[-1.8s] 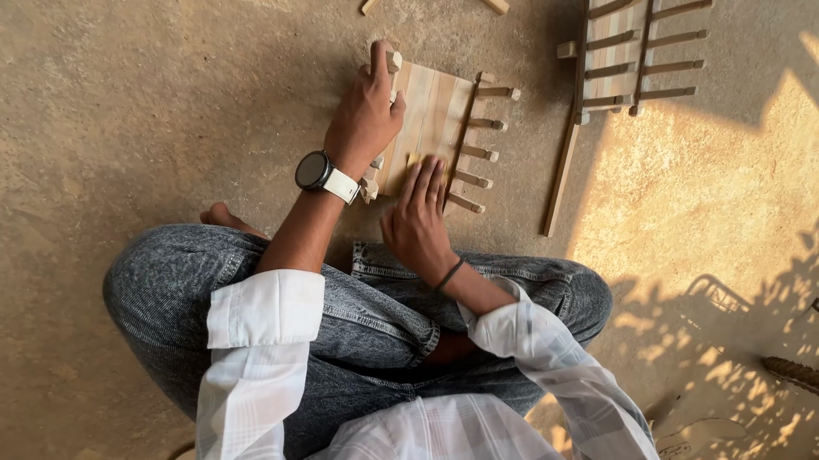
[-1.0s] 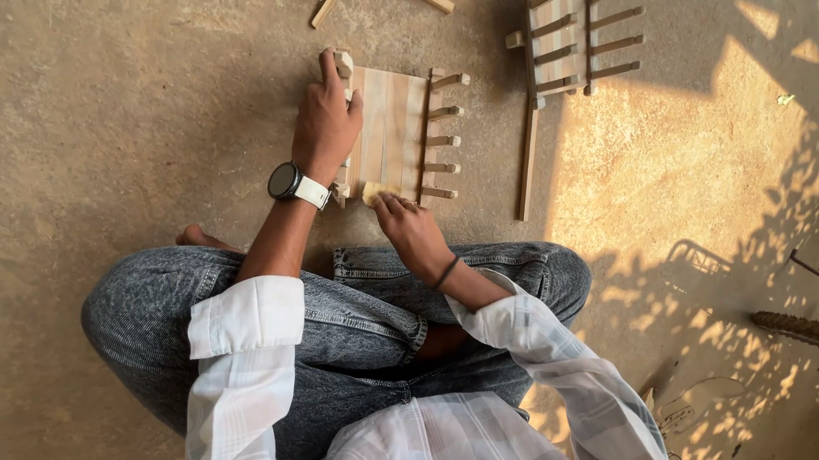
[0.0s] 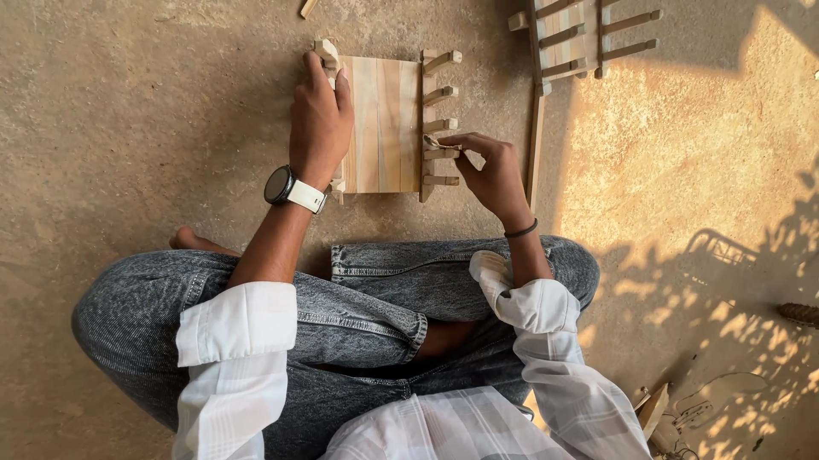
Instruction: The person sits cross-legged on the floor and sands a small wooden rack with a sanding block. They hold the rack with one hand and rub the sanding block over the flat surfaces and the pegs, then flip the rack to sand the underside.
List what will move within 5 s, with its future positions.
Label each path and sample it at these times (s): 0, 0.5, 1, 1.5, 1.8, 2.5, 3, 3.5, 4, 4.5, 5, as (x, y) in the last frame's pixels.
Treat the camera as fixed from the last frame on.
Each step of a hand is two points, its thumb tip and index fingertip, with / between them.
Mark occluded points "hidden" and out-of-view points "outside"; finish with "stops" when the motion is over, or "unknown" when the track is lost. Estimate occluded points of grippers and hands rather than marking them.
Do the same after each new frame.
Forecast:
yellow sanding pad: (438, 144) (432, 156) (434, 162) (442, 163) (434, 166) (450, 166) (460, 188) (453, 192) (446, 195) (445, 195) (438, 192)
right hand: (455, 158)/(441, 141) (451, 172)/(438, 155) (455, 174)/(441, 158) (445, 169)/(430, 158) (450, 175)/(430, 161) (454, 171)/(436, 156) (477, 194)/(459, 182) (460, 196)/(438, 184) (465, 202)/(444, 193) (435, 223)/(435, 186) (437, 223)/(437, 192)

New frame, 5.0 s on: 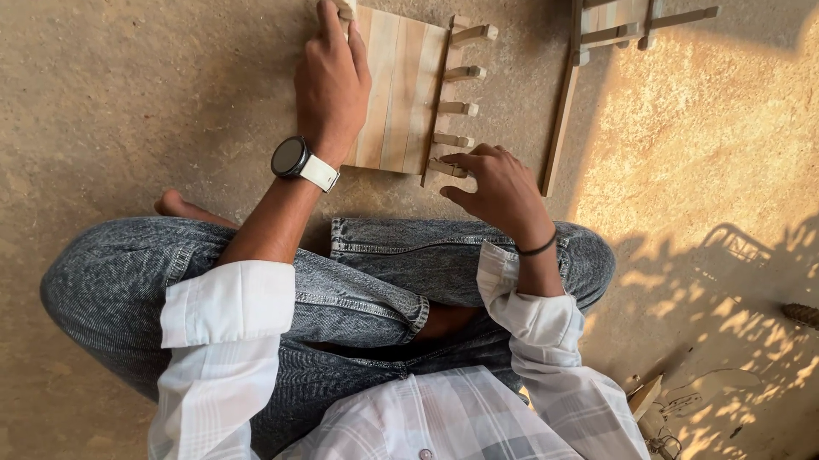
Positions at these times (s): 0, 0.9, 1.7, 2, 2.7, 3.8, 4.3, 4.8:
yellow sanding pad: (450, 164) (463, 171) (463, 172) (460, 176) (467, 172) (445, 167) (445, 151) (441, 149)
left hand: (351, 28)/outside (355, 27)/(335, 4) (354, 25)/outside (357, 23)/outside (356, 21)/(342, 3) (358, 20)/(340, 8) (353, 10)/(341, 5) (345, 10)/(336, 8)
right hand: (447, 197)/(449, 163) (452, 179)/(454, 164) (457, 175)/(452, 153) (449, 173)/(449, 155) (458, 179)/(457, 159) (442, 172)/(438, 154) (440, 153)/(443, 144) (436, 150)/(429, 140)

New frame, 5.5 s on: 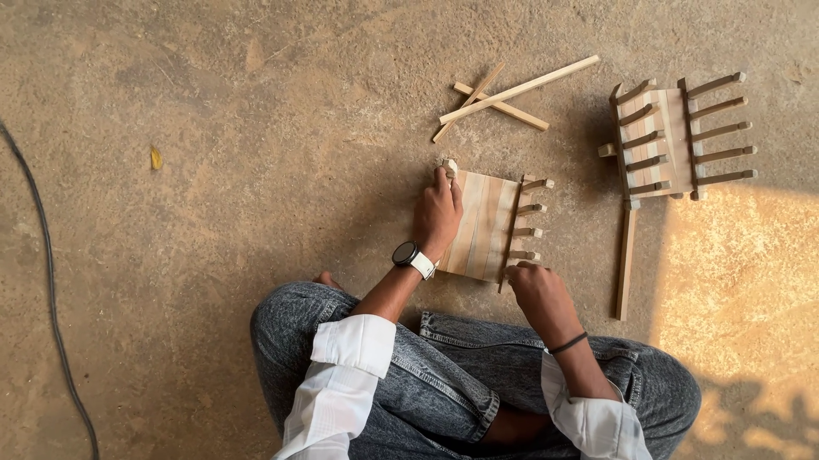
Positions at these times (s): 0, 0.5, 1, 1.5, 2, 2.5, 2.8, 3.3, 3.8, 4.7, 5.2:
yellow sanding pad: (512, 275) (516, 277) (511, 275) (529, 283) (580, 273) (558, 266) (541, 263) (543, 266) (533, 262) (546, 266) (518, 251)
left hand: (454, 180)/(448, 178) (454, 181)/(446, 180) (458, 184)/(448, 180) (468, 178)/(457, 169) (470, 179)/(457, 169) (472, 182)/(459, 170) (470, 182)/(458, 174) (468, 184)/(455, 175) (469, 180)/(458, 171) (442, 191)/(437, 192) (438, 191)/(432, 192)
right hand: (515, 276)/(507, 273) (515, 274)/(511, 272) (521, 281)/(512, 277) (525, 285)/(521, 277) (561, 272)/(563, 250) (539, 265)/(538, 251) (532, 265)/(526, 255) (533, 267)/(530, 259) (529, 263)/(523, 257) (532, 267)/(529, 254) (515, 250)/(510, 239)

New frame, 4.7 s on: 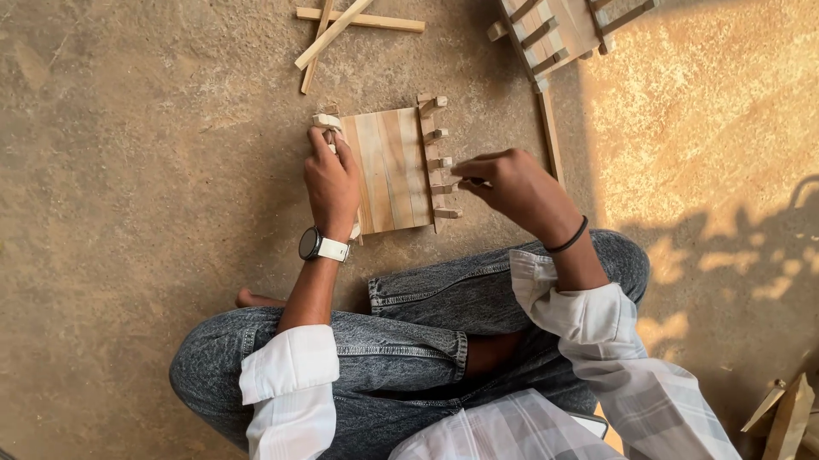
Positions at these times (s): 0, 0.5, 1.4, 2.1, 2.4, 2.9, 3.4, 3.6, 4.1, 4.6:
yellow sanding pad: (471, 180) (441, 172) (411, 161) (419, 171) (422, 172) (424, 177) (457, 152) (455, 136) (459, 137) (429, 149)
left hand: (338, 137)/(334, 140) (333, 140)/(328, 142) (323, 140)/(318, 139) stops
right hand: (457, 186)/(450, 174) (437, 173)/(428, 162) (424, 167)/(419, 169) (421, 173)/(409, 171) (418, 175)/(411, 159) (422, 177)/(413, 166) (446, 153)/(435, 142) (444, 141)/(447, 126) (437, 147)/(455, 127) (431, 150)/(438, 143)

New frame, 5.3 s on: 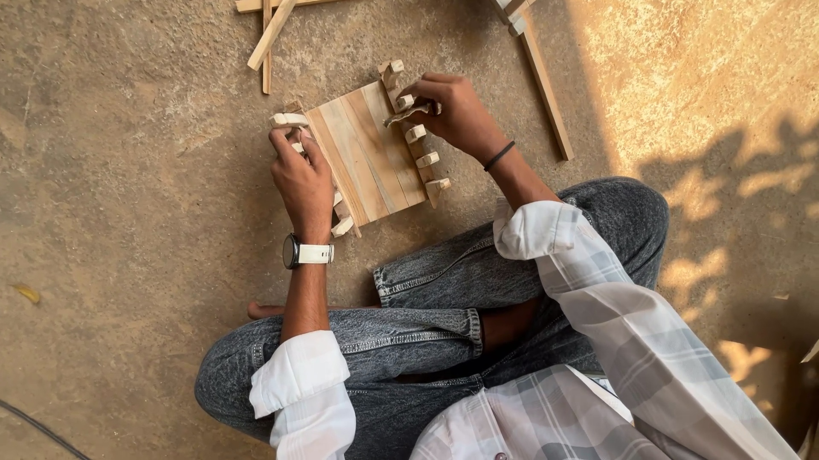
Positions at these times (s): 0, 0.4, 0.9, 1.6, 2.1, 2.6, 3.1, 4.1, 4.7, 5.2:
small wooden rack with pegs: (365, 153) (366, 153) (367, 154) (367, 153) (352, 170) (351, 161) (345, 99) (380, 97) (367, 116) (396, 94)
yellow sanding pad: (412, 112) (409, 111) (410, 111) (419, 108) (425, 102) (439, 173) (454, 116) (463, 124) (469, 123) (475, 75)
left hand: (306, 138)/(298, 137) (306, 134)/(299, 131) (307, 132)/(300, 129) (310, 133)/(301, 131) (298, 131)/(288, 129) (316, 127)/(302, 102) (294, 131)/(264, 106) (391, 152)/(351, 89) (399, 124)/(388, 80) (394, 99)/(400, 48)
right hand: (403, 116)/(404, 100) (400, 117)/(395, 87) (404, 118)/(398, 82) (410, 115)/(406, 95) (410, 111)/(417, 100) (435, 177)/(433, 165) (426, 134)/(431, 127) (437, 141)/(451, 132) (454, 136)/(466, 124) (457, 79)/(472, 73)

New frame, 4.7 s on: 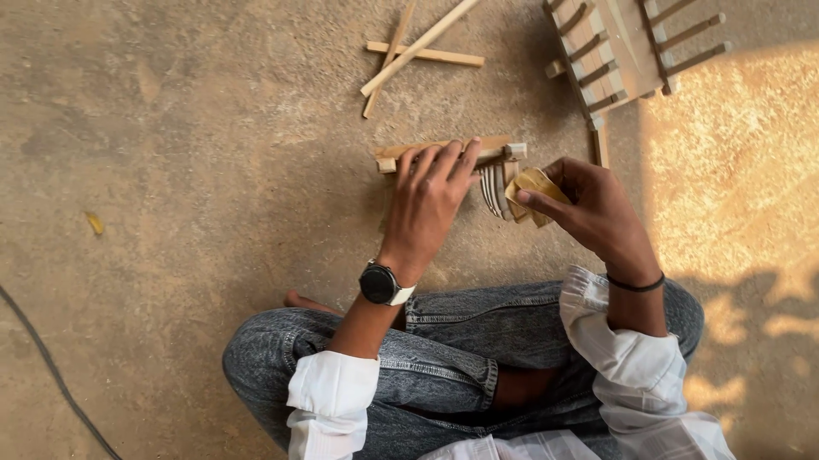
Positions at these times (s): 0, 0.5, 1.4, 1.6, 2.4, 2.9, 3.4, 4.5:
small wooden rack with pegs: (448, 164) (473, 153) (469, 152) (469, 151) (464, 151) (454, 148) (456, 150) (448, 171)
yellow sanding pad: (536, 194) (542, 156) (530, 156) (538, 182) (533, 164) (526, 163) (528, 171) (518, 186)
left hand: (472, 178)/(476, 140) (467, 157)/(491, 118) (459, 174)/(490, 118) (460, 176)/(489, 118) (485, 200)/(485, 120) (522, 212)/(493, 112) (520, 213)/(494, 118) (526, 229)/(491, 136)
right hand: (521, 201)/(532, 194) (526, 155)/(539, 154) (528, 156)/(540, 161) (528, 180)/(536, 180) (529, 164)/(539, 165) (519, 164)/(525, 149) (515, 172)/(521, 166) (509, 182)/(529, 182)

